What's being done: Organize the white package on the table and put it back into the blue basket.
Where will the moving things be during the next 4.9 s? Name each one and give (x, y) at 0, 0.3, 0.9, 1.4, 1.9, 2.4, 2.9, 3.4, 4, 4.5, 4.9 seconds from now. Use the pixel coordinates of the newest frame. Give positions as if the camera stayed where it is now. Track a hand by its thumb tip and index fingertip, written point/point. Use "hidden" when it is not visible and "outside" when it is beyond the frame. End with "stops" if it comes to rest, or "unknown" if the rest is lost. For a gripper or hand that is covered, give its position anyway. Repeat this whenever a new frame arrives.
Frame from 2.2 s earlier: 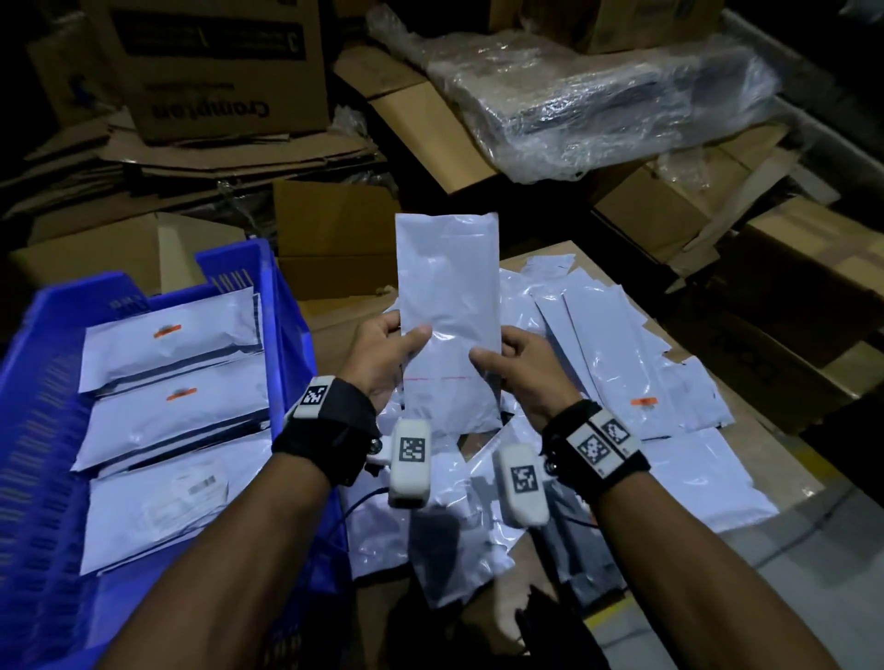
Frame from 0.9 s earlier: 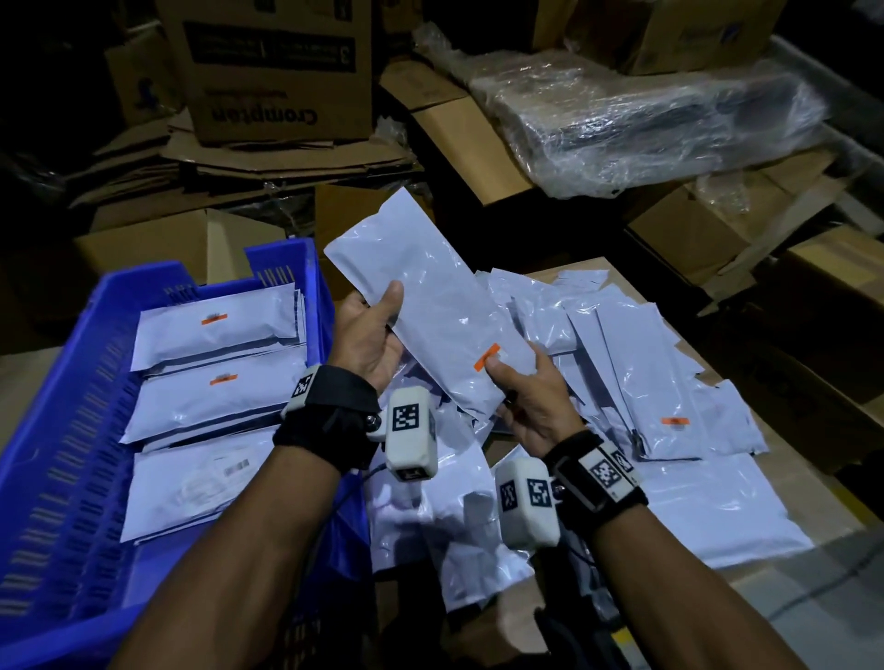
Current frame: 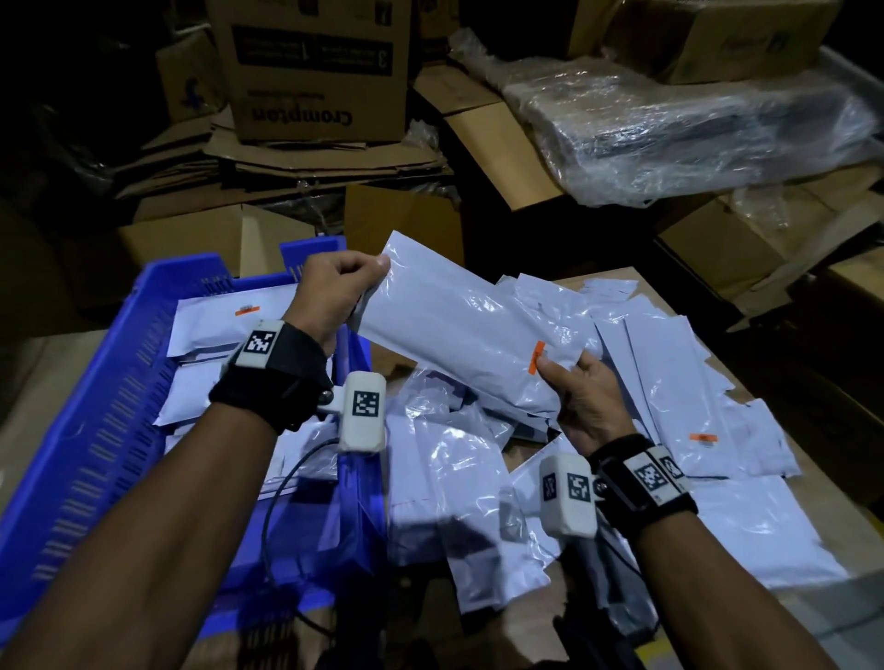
white package with orange label: (459, 323) (454, 327) (490, 296) (456, 296) (294, 289) (221, 357) (234, 378) (241, 374) stops
left hand: (386, 258)/(390, 272) (371, 261)/(377, 271) (478, 288)/(467, 260) (443, 293)/(440, 275) (235, 306)/(197, 303) (204, 375)/(189, 373) (220, 384)/(206, 375) (222, 379)/(204, 359) (244, 307)/(237, 309) (471, 320)/(460, 322) (512, 374)/(495, 363)
right hand: (540, 363)/(539, 340) (529, 369)/(536, 336) (571, 250)/(571, 236) (493, 316)/(494, 292) (345, 298)/(343, 282) (262, 328)/(259, 321) (244, 366)/(254, 349) (256, 394)/(265, 369) (304, 316)/(321, 301) (538, 400)/(549, 388) (533, 402)/(549, 405)

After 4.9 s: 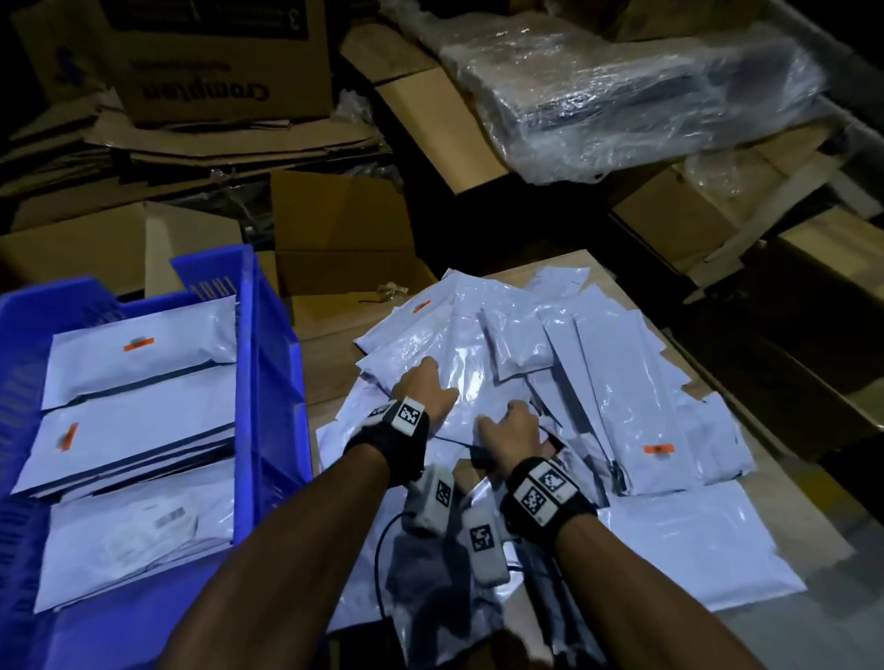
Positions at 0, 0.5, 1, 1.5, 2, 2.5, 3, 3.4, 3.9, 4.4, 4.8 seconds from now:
white package with orange label: (470, 366) (442, 378) (406, 362) (415, 330) (427, 366) (415, 357) (366, 414) (338, 444) (283, 446) (170, 400) (124, 401)
left hand: (455, 392)/(437, 378) (425, 418)/(414, 404) (382, 372)/(374, 349) (376, 360)/(385, 327) (389, 377)/(360, 323) (382, 387)/(378, 364) (306, 324)/(292, 306) (235, 346)/(231, 327) (158, 341)/(167, 346) outside (27, 418)/(19, 394)
right hand: (481, 420)/(499, 419) (457, 438)/(475, 415) (445, 439)/(458, 398) (411, 305)/(445, 281) (468, 322)/(465, 313) (444, 355)/(441, 337) (412, 450)/(389, 417) (392, 456)/(372, 441) (374, 457)/(361, 439) (279, 368)/(272, 364) (173, 345)/(150, 345)

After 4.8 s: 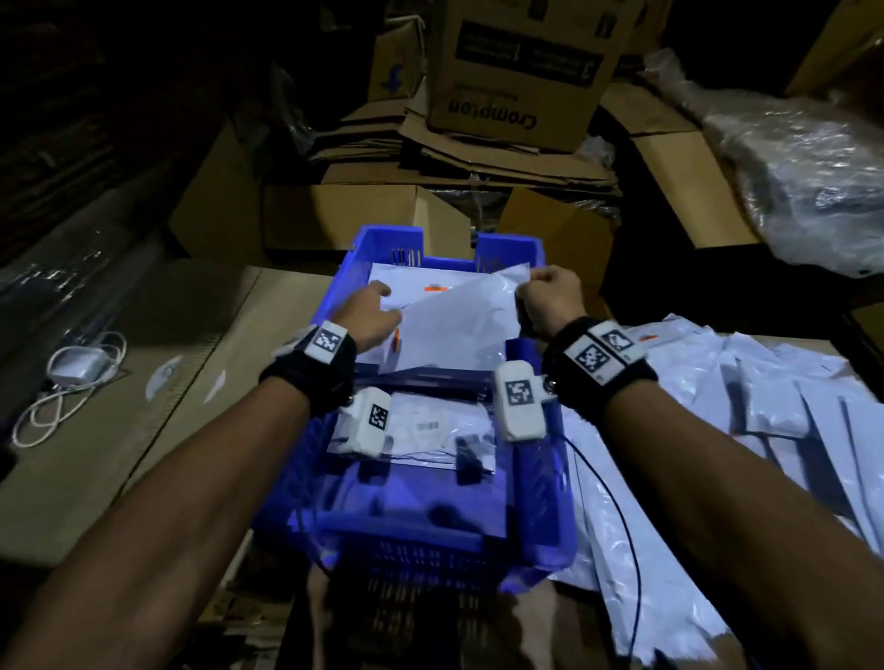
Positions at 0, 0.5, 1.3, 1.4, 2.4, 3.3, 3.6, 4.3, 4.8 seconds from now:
white package with orange label: (449, 325) (431, 343) (427, 346) (429, 345) (420, 343) stops
white package with orange label: (642, 553) (642, 553) (642, 553) (642, 553) (642, 553) (642, 553) (642, 553) (642, 553) (667, 511)
left hand: (400, 312)/(388, 295) (410, 344)/(397, 346) (404, 353)/(401, 325) (414, 350)/(411, 319) (436, 362)/(439, 327) (439, 358)/(439, 338) (445, 348)/(444, 333) (674, 399)/(658, 393) (632, 459)/(619, 440)
right hand: (521, 295)/(516, 289) (489, 327)/(504, 317) (463, 367)/(471, 338) (464, 358)/(473, 334) (457, 307)/(450, 283) (465, 285)/(460, 270) (528, 293)/(520, 277) (665, 503)/(685, 514) (687, 525)/(709, 522)

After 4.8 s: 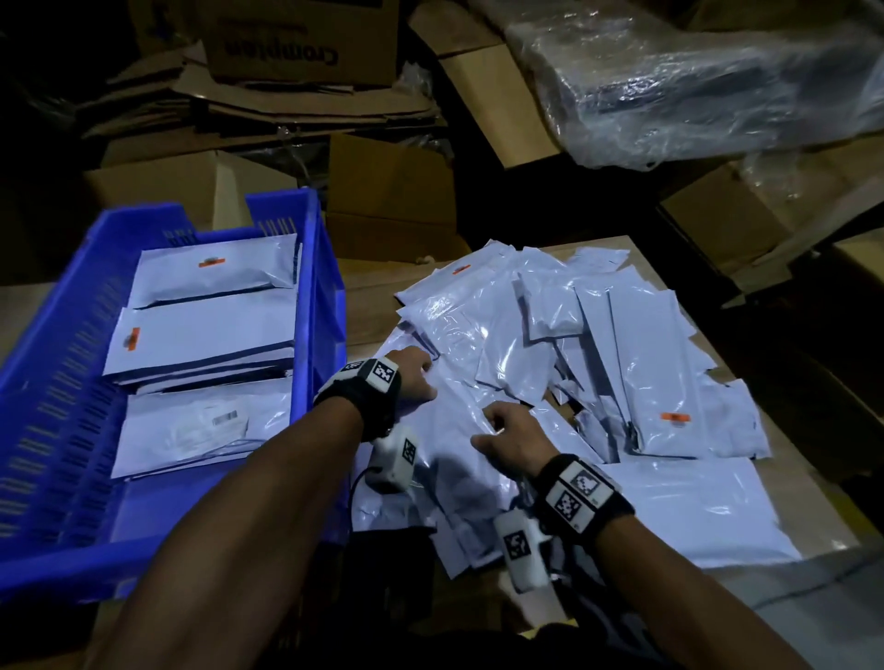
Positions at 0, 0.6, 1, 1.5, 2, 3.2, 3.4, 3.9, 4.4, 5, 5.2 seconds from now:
white package with orange label: (459, 435) (469, 377) (471, 375) (492, 295) (441, 272) (546, 251) (510, 268) (464, 247) (419, 216) (289, 297) (206, 317)
left hand: (432, 394)/(423, 379) (454, 275)/(444, 290) (460, 253)/(452, 270) (437, 210)/(413, 209) (410, 247)/(407, 235) (471, 336)/(486, 309) (488, 298)/(486, 277) (447, 283)/(441, 254) (383, 258)/(380, 215) (250, 283)/(250, 255) (129, 288)/(132, 242)
right hand: (479, 442)/(490, 435) (504, 413)/(512, 413) (508, 409)/(514, 408) (530, 361)/(535, 344) (481, 366)/(501, 327) (550, 296)/(564, 277) (527, 306)/(537, 285) (507, 344)/(516, 328) (475, 285)/(496, 239) (300, 265)/(311, 258) (215, 285)/(210, 275)

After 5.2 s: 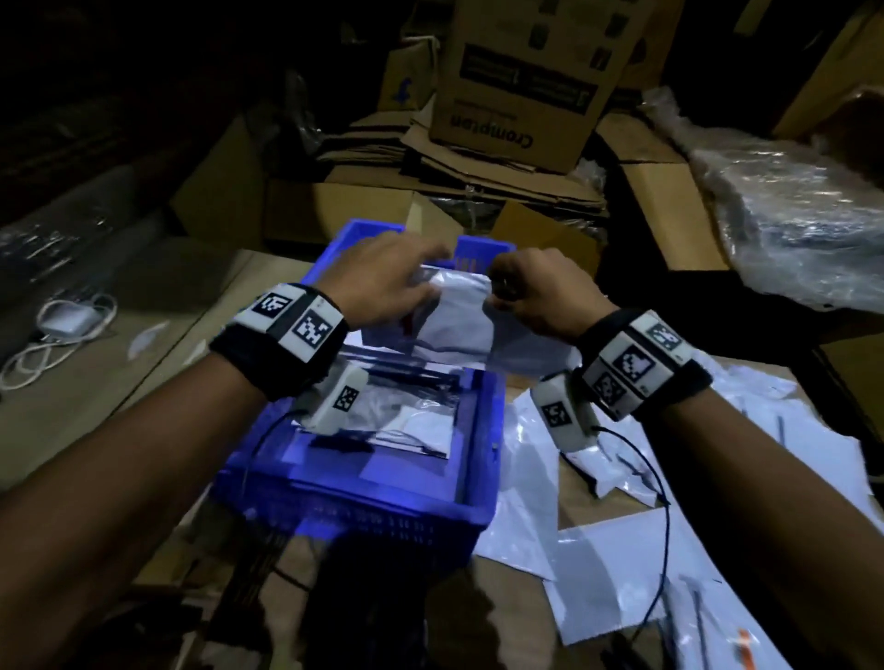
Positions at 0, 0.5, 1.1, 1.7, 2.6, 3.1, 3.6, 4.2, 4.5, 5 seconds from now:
white package with orange label: (463, 325) (363, 370) (357, 398) (391, 402) stops
puffy white package with orange label: (750, 404) (750, 404) (750, 404) (750, 404) (750, 404) (750, 404) (762, 392) (772, 368) (787, 389) (780, 377)
left hand: (431, 287)/(439, 255) (279, 333)/(278, 298) (281, 334)/(289, 302) (281, 332)/(289, 297) (599, 302)/(583, 287) (715, 400)/(682, 382) (693, 381)/(694, 385) (685, 348)/(692, 343) (691, 400)/(724, 404) (697, 397)/(650, 350)
right hand: (488, 303)/(491, 295) (386, 347)/(392, 329) (375, 368)/(386, 356) (362, 419)/(349, 384) (643, 411)/(652, 390) (774, 450)/(797, 425) (759, 489)/(792, 451) (795, 383)/(755, 395) (788, 367)/(755, 378) (788, 377)/(777, 363)

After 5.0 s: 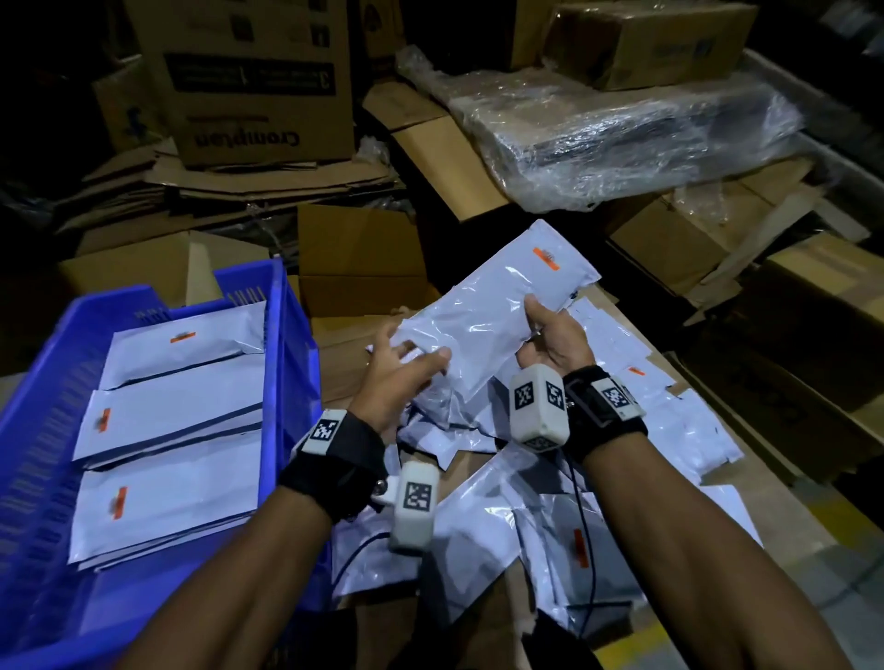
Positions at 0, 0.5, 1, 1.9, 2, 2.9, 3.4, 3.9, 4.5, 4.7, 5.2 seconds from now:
puffy white package with orange label: (490, 311) (491, 305) (471, 322) (458, 324) (457, 321) (344, 360) (284, 378) (199, 391) (60, 430) (6, 460) (128, 501)
left hand: (448, 354)/(408, 322) (431, 371)/(423, 349) (381, 331)/(384, 330) (414, 334)/(412, 328) (408, 327)/(412, 330) (276, 280)/(274, 279) (199, 348)/(209, 344) (97, 367)/(106, 386) outside outside outside
right hand: (525, 298)/(520, 286) (514, 305)/(513, 295) (501, 313)/(502, 300) (482, 310)/(483, 288) (481, 309)/(483, 286) (423, 395)/(419, 390) (386, 355)/(394, 346) (317, 361)/(328, 367) (94, 392)/(111, 355) (55, 415)/(67, 391) (148, 469)/(157, 445)

